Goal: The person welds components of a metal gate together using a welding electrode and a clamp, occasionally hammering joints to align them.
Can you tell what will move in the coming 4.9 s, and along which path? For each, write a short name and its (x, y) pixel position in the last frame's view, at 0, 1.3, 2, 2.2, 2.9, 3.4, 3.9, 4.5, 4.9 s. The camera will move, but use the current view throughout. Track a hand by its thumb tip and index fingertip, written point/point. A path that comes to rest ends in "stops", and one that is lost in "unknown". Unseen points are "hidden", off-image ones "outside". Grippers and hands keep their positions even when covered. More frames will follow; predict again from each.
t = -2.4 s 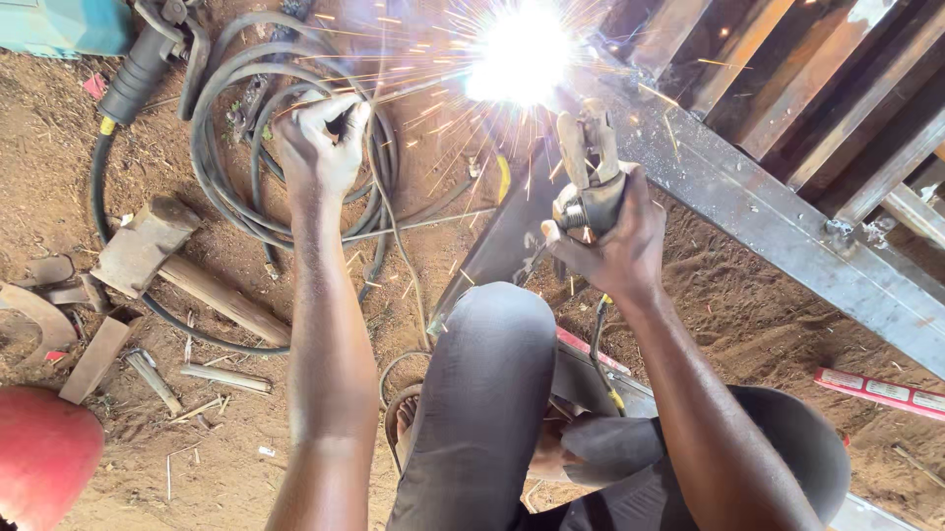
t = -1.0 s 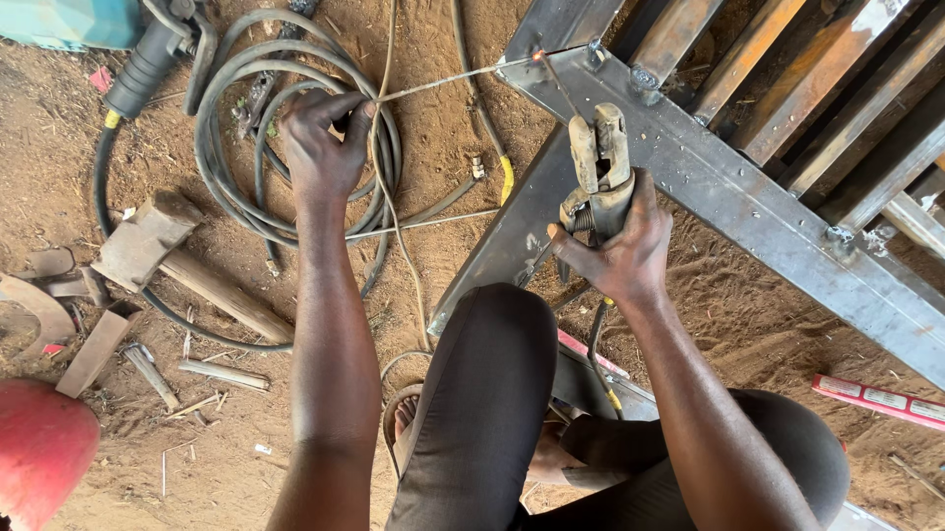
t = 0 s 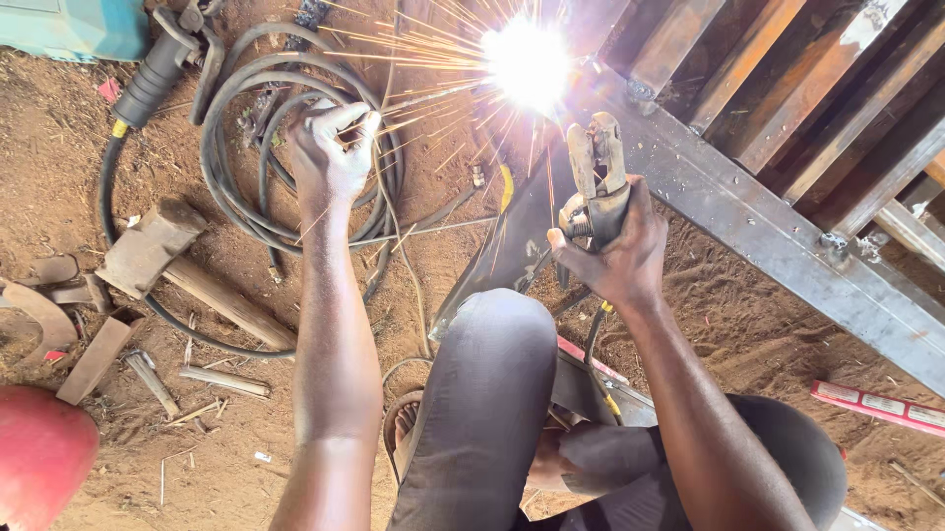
welding electrode holder with electrode: (600, 183) (570, 179) (557, 178) (562, 183) (561, 181) (552, 178) (556, 183) (563, 176) (566, 176)
thin metal filler rod: (440, 91) (433, 90) (431, 95) (430, 98) (427, 111) (434, 111) (438, 117) (458, 133) (470, 145)
left hand: (371, 115)/(366, 109) (376, 107)/(369, 108) (381, 118)/(375, 114) (382, 122)/(373, 118) (385, 127)/(381, 129) (385, 138)/(380, 138) (387, 158)/(386, 152) (425, 191)/(419, 190) (436, 201)/(436, 199)
right hand: (558, 234)/(605, 191) (536, 234)/(578, 172) (524, 231)/(562, 176) (527, 230)/(566, 176) (526, 231)/(568, 174) (523, 231)/(554, 182) (524, 229)/(566, 175) (527, 225)/(572, 171) (528, 221)/(573, 170)

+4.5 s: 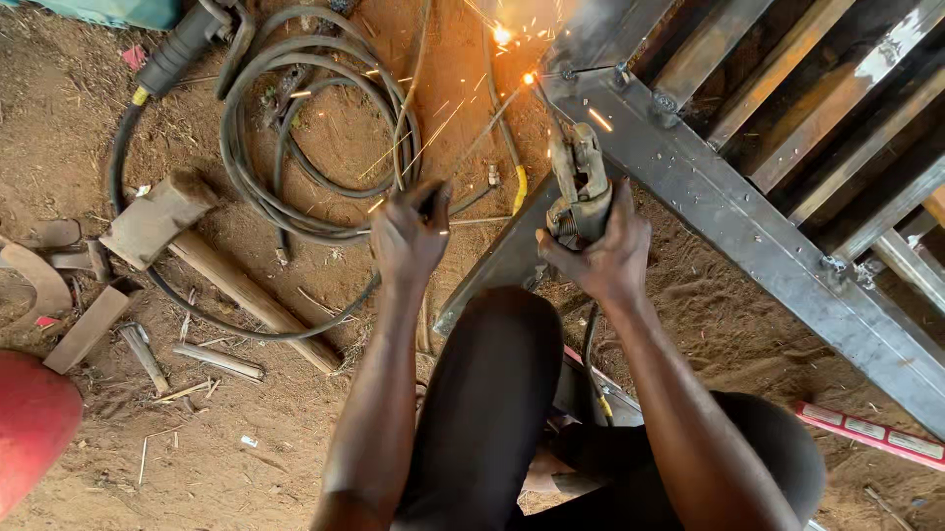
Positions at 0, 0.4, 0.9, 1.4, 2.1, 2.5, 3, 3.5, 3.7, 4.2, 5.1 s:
welding electrode holder with electrode: (583, 187) (586, 187) (584, 183) (587, 188) (569, 183) (575, 186) (656, 170) (733, 172) (685, 173) (635, 183) (637, 191)
thin metal filler rod: (481, 136) (492, 148) (506, 149) (505, 147) (504, 145) (485, 116) (455, 71) (477, 70) (479, 102) (515, 117) (474, 133)
left hand: (444, 190)/(438, 189) (454, 201)/(453, 199) (493, 218)/(490, 216) (487, 223)/(482, 216) (483, 211)/(485, 214) (481, 213)/(491, 216) (418, 64)/(407, 72) (443, 84)/(456, 95) (423, 147)/(433, 168) (491, 165)/(494, 180) (415, 170)/(413, 195)
right hand: (543, 232)/(593, 183) (545, 228)/(593, 182) (547, 231)/(593, 172) (545, 229)/(593, 183) (541, 229)/(584, 182) (536, 230)/(580, 186) (596, 202)/(653, 172) (664, 196)/(732, 169) (622, 204)/(696, 172) (590, 220)/(654, 182) (592, 213)/(656, 184)

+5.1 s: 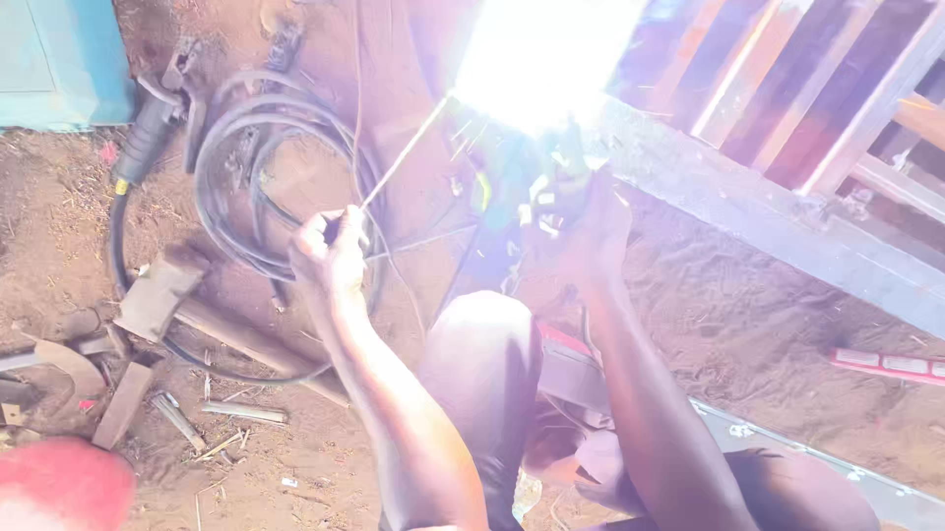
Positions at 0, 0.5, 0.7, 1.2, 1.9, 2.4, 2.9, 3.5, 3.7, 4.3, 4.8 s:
welding electrode holder with electrode: (561, 177) (561, 165) (564, 166) (551, 166) (550, 167) (540, 174) (527, 173) (528, 171) (532, 176) (529, 176) (545, 169)
left hand: (350, 205)/(355, 229) (351, 207)/(362, 226) (353, 209)/(362, 227) (350, 209)/(358, 228) (353, 207)/(358, 231) (416, 198)/(412, 195) (508, 259)/(496, 210) (505, 265)/(494, 204) (512, 265)/(499, 214) (510, 266)/(499, 204) (525, 268)/(501, 201)
right hand: (524, 208)/(577, 166) (524, 211)/(571, 170) (530, 205)/(570, 178) (516, 213)/(562, 170) (515, 211)/(561, 171) (510, 215)/(556, 168) (501, 218)/(542, 171) (498, 219)/(531, 181) (501, 221)/(543, 179) (508, 207)/(533, 181) (508, 213)/(554, 175)

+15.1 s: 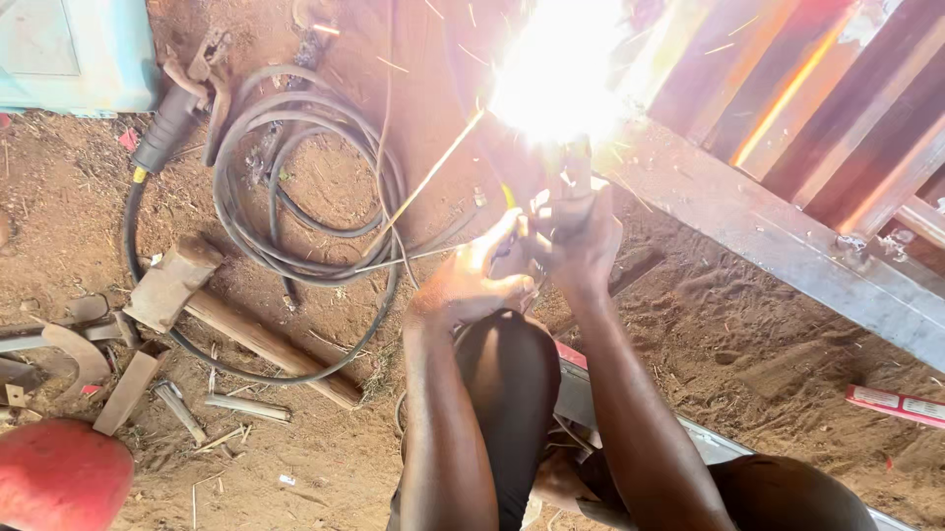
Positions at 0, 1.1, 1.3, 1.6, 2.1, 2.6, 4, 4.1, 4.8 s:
welding electrode holder with electrode: (565, 184) (564, 181) (566, 183) (557, 179) (568, 180) (577, 181) (806, 345) (758, 363) (753, 417)
left hand: (528, 287)/(518, 218) (525, 288)/(507, 207) (526, 288)/(509, 211) (527, 285)/(508, 207) (528, 287)/(514, 207) (472, 209)/(465, 182) (625, 323)/(633, 326) (674, 391)/(680, 394) outside
right hand: (520, 217)/(572, 183) (519, 218)/(566, 185) (519, 218)/(569, 183) (518, 219)/(567, 181) (523, 218)/(570, 183) (529, 216)/(579, 182) (717, 363)/(778, 331) (680, 384)/(732, 358) (663, 471)/(738, 420)

